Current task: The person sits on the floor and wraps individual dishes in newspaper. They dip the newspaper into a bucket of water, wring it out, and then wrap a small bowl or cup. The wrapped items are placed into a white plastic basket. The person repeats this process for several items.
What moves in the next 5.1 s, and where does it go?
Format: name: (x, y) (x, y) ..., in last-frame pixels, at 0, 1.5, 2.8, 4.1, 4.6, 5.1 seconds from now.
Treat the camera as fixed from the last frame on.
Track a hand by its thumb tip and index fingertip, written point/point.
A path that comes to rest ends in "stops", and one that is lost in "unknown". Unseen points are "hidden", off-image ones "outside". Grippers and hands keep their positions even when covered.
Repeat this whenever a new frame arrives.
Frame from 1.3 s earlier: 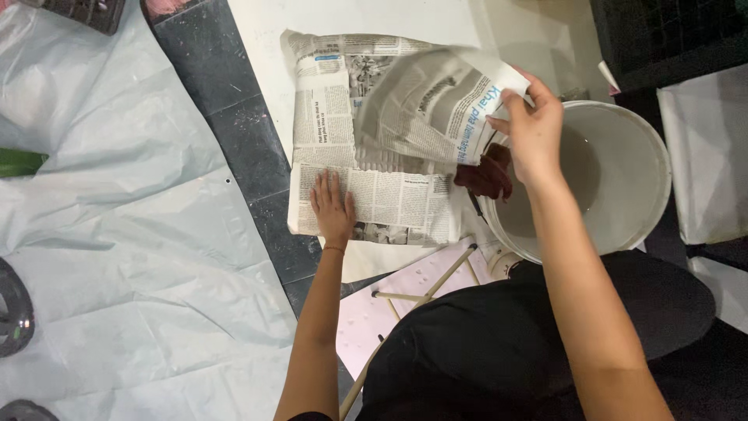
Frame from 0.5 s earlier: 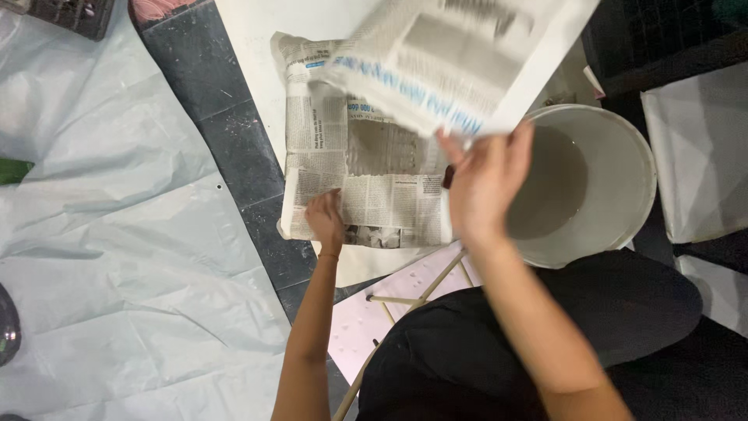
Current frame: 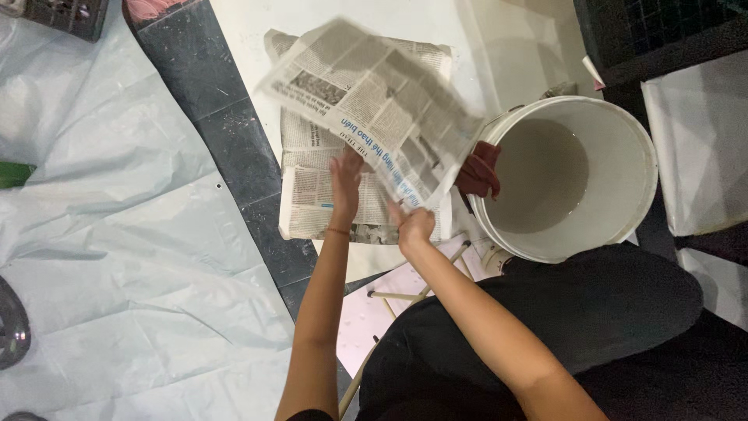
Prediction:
newspaper sheet with blue headline: (376, 111) (407, 135) (386, 127) (401, 128) (398, 126) (393, 105)
maroon cloth: (479, 171) (479, 171) (479, 171) (468, 168) (474, 153) (397, 178)
newspaper-lined white plastic basket: (356, 152) (356, 152) (344, 122) (342, 109) stops
left hand: (331, 162)/(349, 147) (395, 184)/(390, 158) (291, 162)/(255, 157) (364, 177)/(351, 155) (364, 177)/(349, 154) (339, 174)/(351, 153)
right hand: (412, 210)/(413, 205) (384, 252)/(385, 257) (375, 206)/(389, 174) (466, 174)/(483, 156) (493, 137)/(490, 134) (416, 160)/(413, 150)

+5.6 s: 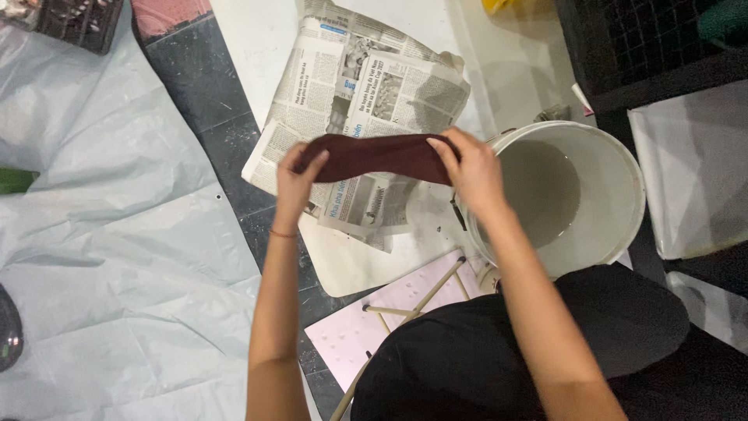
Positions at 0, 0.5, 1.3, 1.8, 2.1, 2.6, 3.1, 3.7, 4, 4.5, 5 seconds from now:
newspaper sheet with blue headline: (395, 123) (395, 123) (395, 123) (408, 156) (411, 161) (407, 141) stops
maroon cloth: (376, 157) (389, 50) (372, 60) (372, 60) (372, 60) (379, 30) outside (548, 239) (556, 263) (537, 250) (538, 246)
folded newspaper piece with black text: (311, 88) (311, 88) (311, 88) (311, 88) (311, 88) (311, 88) (311, 88) (311, 88) (317, 73) (308, 79) (325, 83)
left hand: (324, 157)/(322, 153) (299, 44)/(300, 33) (351, 170)/(352, 149) (419, 207)/(413, 190) (394, 130)/(379, 116) (375, 38)/(369, 35) outside (410, 166)/(398, 140) (336, 116)/(302, 98) (330, 111)/(323, 107) (345, 127)/(340, 129)
right hand: (432, 143)/(440, 140) (459, 41)/(469, 26) (424, 224)/(417, 208) (511, 226)/(508, 207) (517, 225)/(513, 204) (512, 226)/(507, 207) (512, 221)/(517, 193) (623, 230)/(593, 246) (607, 253)/(579, 250) (579, 223)/(559, 236) (577, 213)/(555, 230)

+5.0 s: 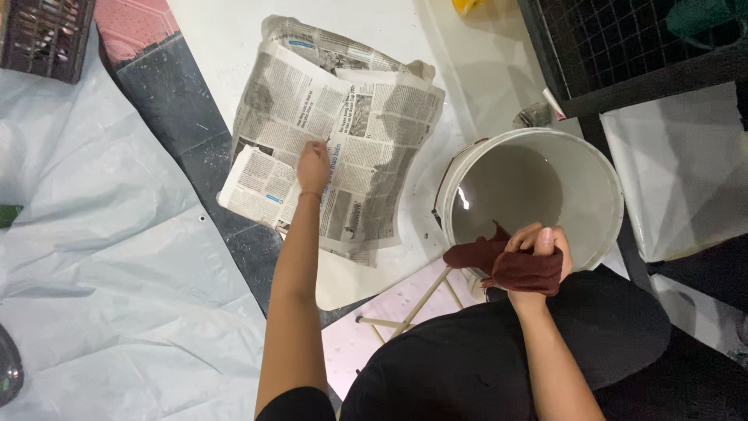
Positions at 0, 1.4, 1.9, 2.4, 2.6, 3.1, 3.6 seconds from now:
maroon cloth: (514, 264) (507, 258) (563, 237) (635, 284) (707, 316) (723, 407) (703, 395)
folded newspaper piece with black text: (299, 103) (441, 183) stops
left hand: (324, 144)/(320, 146) (448, 251)/(441, 194) (490, 204)/(506, 191) (558, 242)/(551, 231) (624, 292)/(621, 280) (740, 377)/(730, 360) (709, 406)/(734, 370)
right hand: (549, 231)/(530, 247) (523, 222)/(523, 234) (635, 246)/(631, 241) (745, 327)/(726, 300) outside outside/(741, 411) (719, 405)/(721, 394)

